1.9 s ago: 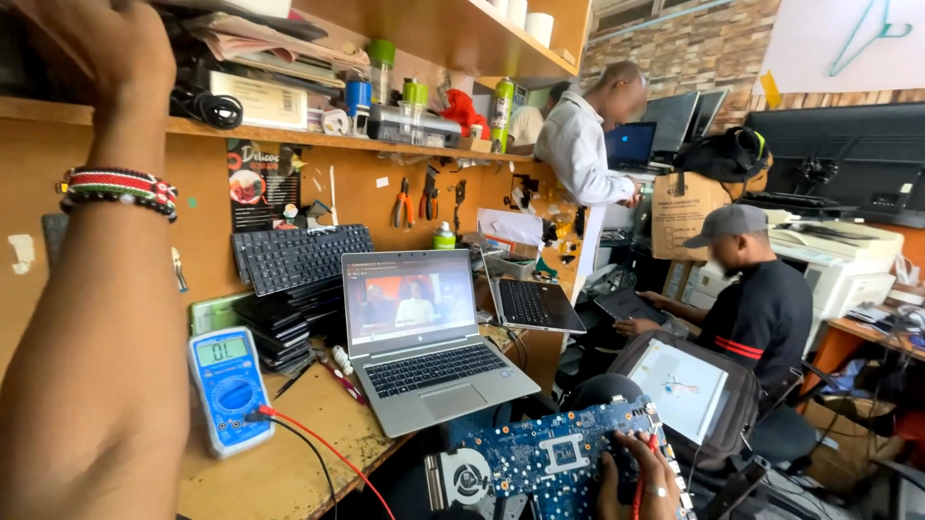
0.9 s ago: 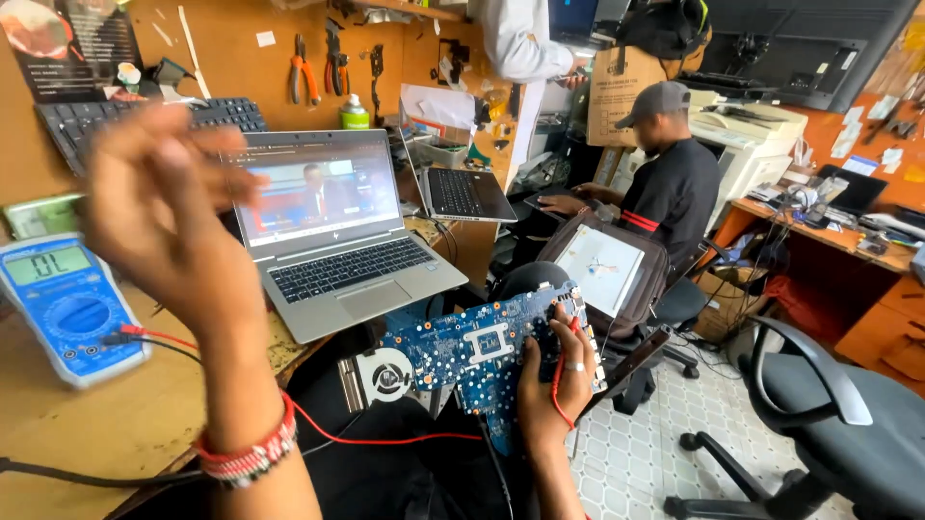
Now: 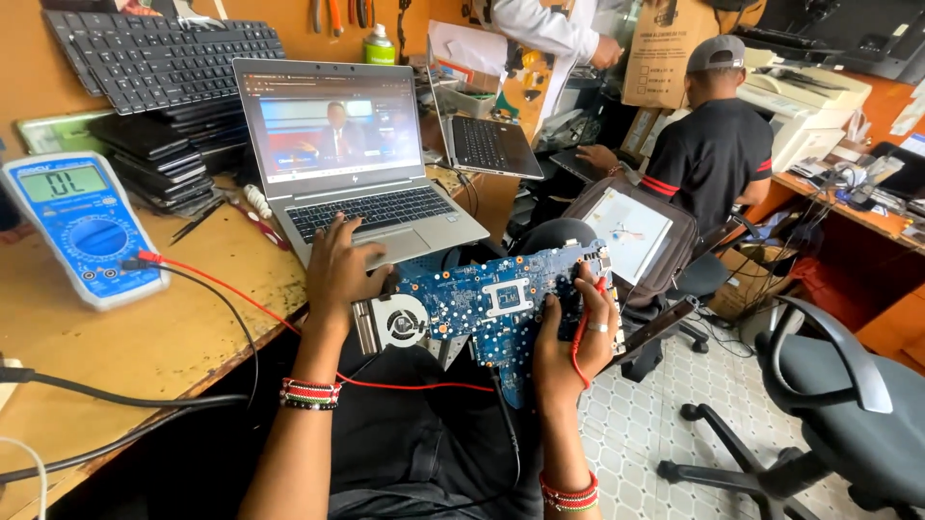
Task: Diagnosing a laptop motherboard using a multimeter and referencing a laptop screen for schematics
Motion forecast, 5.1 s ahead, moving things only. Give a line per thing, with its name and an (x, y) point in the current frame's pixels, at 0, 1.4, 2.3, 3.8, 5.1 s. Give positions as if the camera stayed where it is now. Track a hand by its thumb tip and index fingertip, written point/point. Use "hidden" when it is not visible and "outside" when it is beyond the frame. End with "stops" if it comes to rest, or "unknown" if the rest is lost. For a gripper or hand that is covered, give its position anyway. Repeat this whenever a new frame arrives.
left hand: (391, 269)/(383, 253) (394, 267)/(373, 246) (385, 249)/(359, 210) (359, 204)/(388, 182) (305, 196)/(319, 201)

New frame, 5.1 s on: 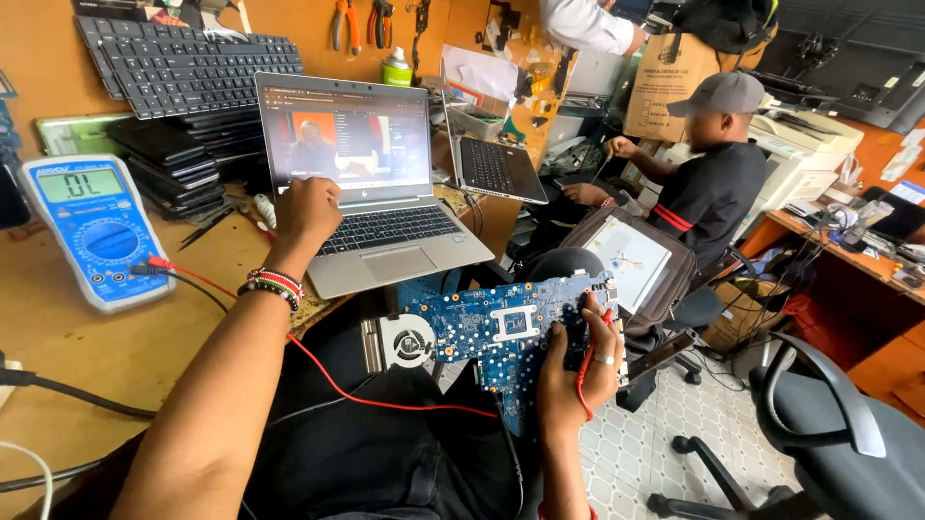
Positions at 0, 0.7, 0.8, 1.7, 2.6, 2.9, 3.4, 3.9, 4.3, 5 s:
left hand: (316, 210)/(330, 215) (363, 189)/(365, 212) (367, 192)/(370, 208) (407, 219)/(413, 200) (408, 221)/(415, 200) (383, 207)/(389, 193) (402, 269)/(401, 225) (406, 285)/(398, 265) (403, 282)/(397, 264) (404, 279)/(395, 244)

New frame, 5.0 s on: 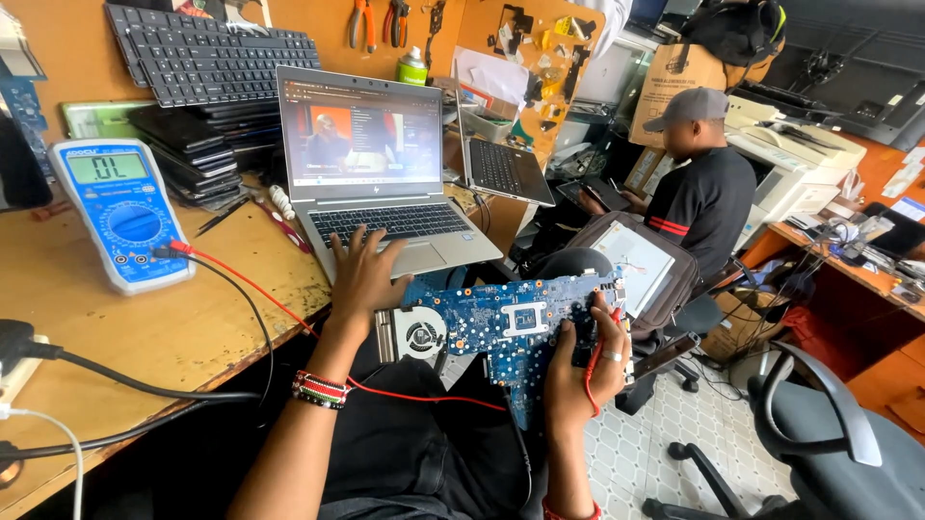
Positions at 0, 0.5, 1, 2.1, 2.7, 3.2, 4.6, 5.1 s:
left hand: (412, 276)/(404, 241) (398, 262)/(399, 258) (405, 266)/(397, 265) (392, 256)/(382, 261) (425, 277)/(399, 249) (418, 275)/(404, 255) stops

